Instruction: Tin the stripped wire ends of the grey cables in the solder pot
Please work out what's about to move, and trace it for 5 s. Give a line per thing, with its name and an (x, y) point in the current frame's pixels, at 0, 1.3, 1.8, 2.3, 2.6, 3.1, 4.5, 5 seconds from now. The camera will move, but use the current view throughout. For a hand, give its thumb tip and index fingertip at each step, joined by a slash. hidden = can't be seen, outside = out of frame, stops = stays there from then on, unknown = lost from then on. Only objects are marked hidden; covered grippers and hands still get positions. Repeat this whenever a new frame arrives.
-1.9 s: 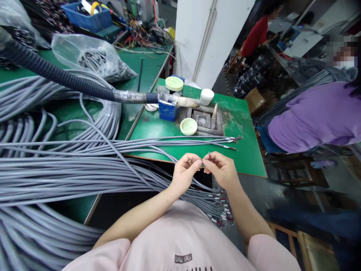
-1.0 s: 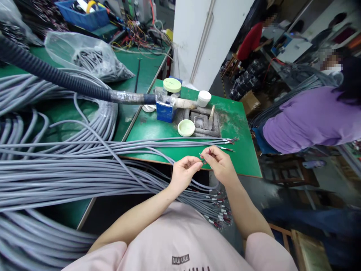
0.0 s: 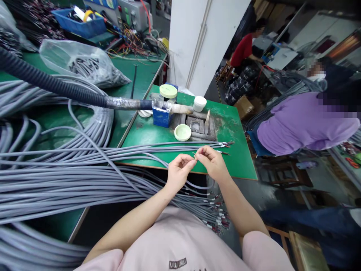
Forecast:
grey cable with stripped wire ends: (197, 187) (196, 164) (200, 157) (200, 154) (199, 154) (204, 164) (208, 183) (209, 184)
left hand: (197, 161)/(193, 162) (176, 155)/(176, 156) (176, 155)/(176, 156) (176, 154)/(175, 156) (176, 154)/(176, 156) (176, 154)/(176, 156) (214, 177)/(209, 178) (214, 179)/(208, 181)
right hand: (197, 154)/(197, 157) (182, 132)/(183, 134) (199, 124)/(200, 126) (199, 125)/(200, 128) (199, 125)/(199, 127) (203, 129)/(205, 132) (202, 163)/(207, 169) (201, 165)/(206, 170)

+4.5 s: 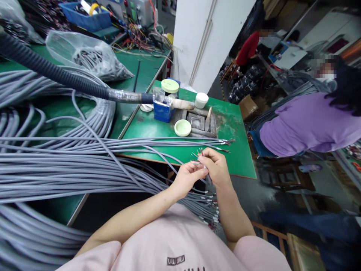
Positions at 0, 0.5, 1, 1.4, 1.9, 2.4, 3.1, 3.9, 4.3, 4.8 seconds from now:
left hand: (210, 170)/(206, 172) (210, 173)/(204, 174) (210, 175)/(205, 176) (208, 177)/(207, 178) (209, 179)/(208, 180) (210, 179)/(207, 180) (210, 178)/(206, 180) (196, 163)/(193, 168) (195, 160)/(195, 164) (197, 156)/(196, 162)
right hand: (200, 157)/(204, 163) (198, 159)/(203, 164) (198, 160)/(205, 166) (198, 164)/(204, 169) (199, 165)/(205, 171) (198, 166)/(204, 170) (197, 164)/(203, 169) (195, 168)/(202, 172) (199, 173)/(196, 159) (202, 169)/(201, 163)

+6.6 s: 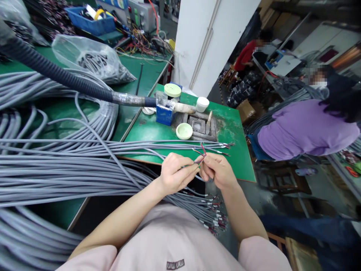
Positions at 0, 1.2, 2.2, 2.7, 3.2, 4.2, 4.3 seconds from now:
grey cable with stripped wire ends: (201, 178) (202, 178) (193, 160) (197, 160) (198, 158) (197, 159) (195, 162)
left hand: (196, 169)/(198, 167) (194, 163)/(194, 162) (173, 152)/(175, 150) (173, 151)/(175, 150) (173, 151)/(174, 151) (184, 150)/(185, 147) (193, 151)/(195, 149)
right hand: (203, 156)/(198, 164) (199, 159)/(203, 158) (184, 131)/(182, 131) (198, 124)/(200, 123) (202, 125)/(203, 124) (187, 133)/(188, 127) (182, 143)/(181, 137)

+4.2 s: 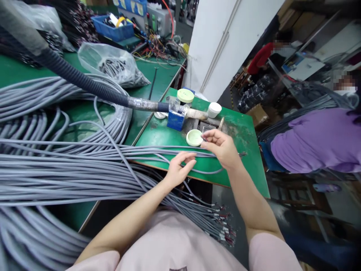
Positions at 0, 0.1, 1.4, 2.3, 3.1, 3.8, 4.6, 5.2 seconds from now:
grey cable with stripped wire ends: (210, 172) (208, 176) (213, 198) (215, 200) (217, 201) (219, 203) (224, 200) (220, 189)
left hand: (195, 160)/(197, 156) (207, 163)/(208, 160) (215, 190)/(211, 196) (216, 191)/(213, 196) (219, 193)/(217, 197) (216, 192)/(215, 196) (223, 193)/(220, 195) (218, 188)/(215, 184)
right hand: (201, 144)/(202, 137) (195, 154)/(194, 148) (209, 175)/(210, 185) (210, 176)/(211, 187) (213, 179)/(211, 178) (216, 189)/(210, 186) (217, 176)/(214, 177) (219, 191)/(215, 192)

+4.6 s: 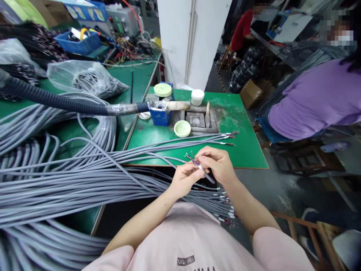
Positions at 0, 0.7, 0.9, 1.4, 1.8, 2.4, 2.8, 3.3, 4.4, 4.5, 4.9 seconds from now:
grey cable with stripped wire ends: (209, 178) (206, 169) (205, 174) (205, 170) (213, 171) (215, 166) (211, 169) (212, 169) (205, 167) (202, 166) (195, 161)
left hand: (206, 171)/(207, 174) (202, 169)/(201, 166) (195, 164)/(195, 164) (197, 160)/(195, 161) (209, 168)/(202, 164) (208, 159)/(205, 162) (211, 158)/(207, 159) (211, 157)/(209, 157) (201, 154)/(200, 151) (192, 151)/(191, 150) (170, 146)/(171, 146)
right hand: (199, 158)/(197, 159) (205, 171)/(203, 173) (205, 174)/(202, 178) (207, 173)/(202, 167) (200, 169)/(201, 158) (210, 164)/(203, 160) (216, 157)/(212, 154) (217, 155)/(217, 159) (207, 143)/(211, 149) (204, 138)/(208, 145) (185, 129)/(188, 132)

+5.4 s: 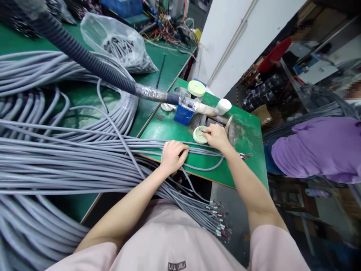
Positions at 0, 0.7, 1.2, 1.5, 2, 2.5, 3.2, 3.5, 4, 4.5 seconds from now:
grey cable with stripped wire ends: (208, 169) (211, 164) (210, 162) (210, 162) (212, 162) (222, 174) (220, 185) (220, 190) (221, 191) (217, 190)
left hand: (188, 149)/(189, 150) (188, 149)/(189, 150) (188, 149)/(189, 150) (188, 149)/(189, 149) (188, 149)/(189, 149) (189, 149)/(189, 150) (220, 176)/(220, 187) (223, 183)/(221, 193) (225, 185)/(222, 198) (219, 176)/(222, 183)
right hand: (203, 133)/(203, 136) (217, 127)/(218, 130) (220, 128)/(221, 131) (219, 127)/(221, 131) (222, 126)/(229, 131) (236, 143)/(238, 146) (217, 181)/(215, 166) (215, 188)/(220, 173) (218, 194)/(216, 194) (215, 193)/(213, 195)

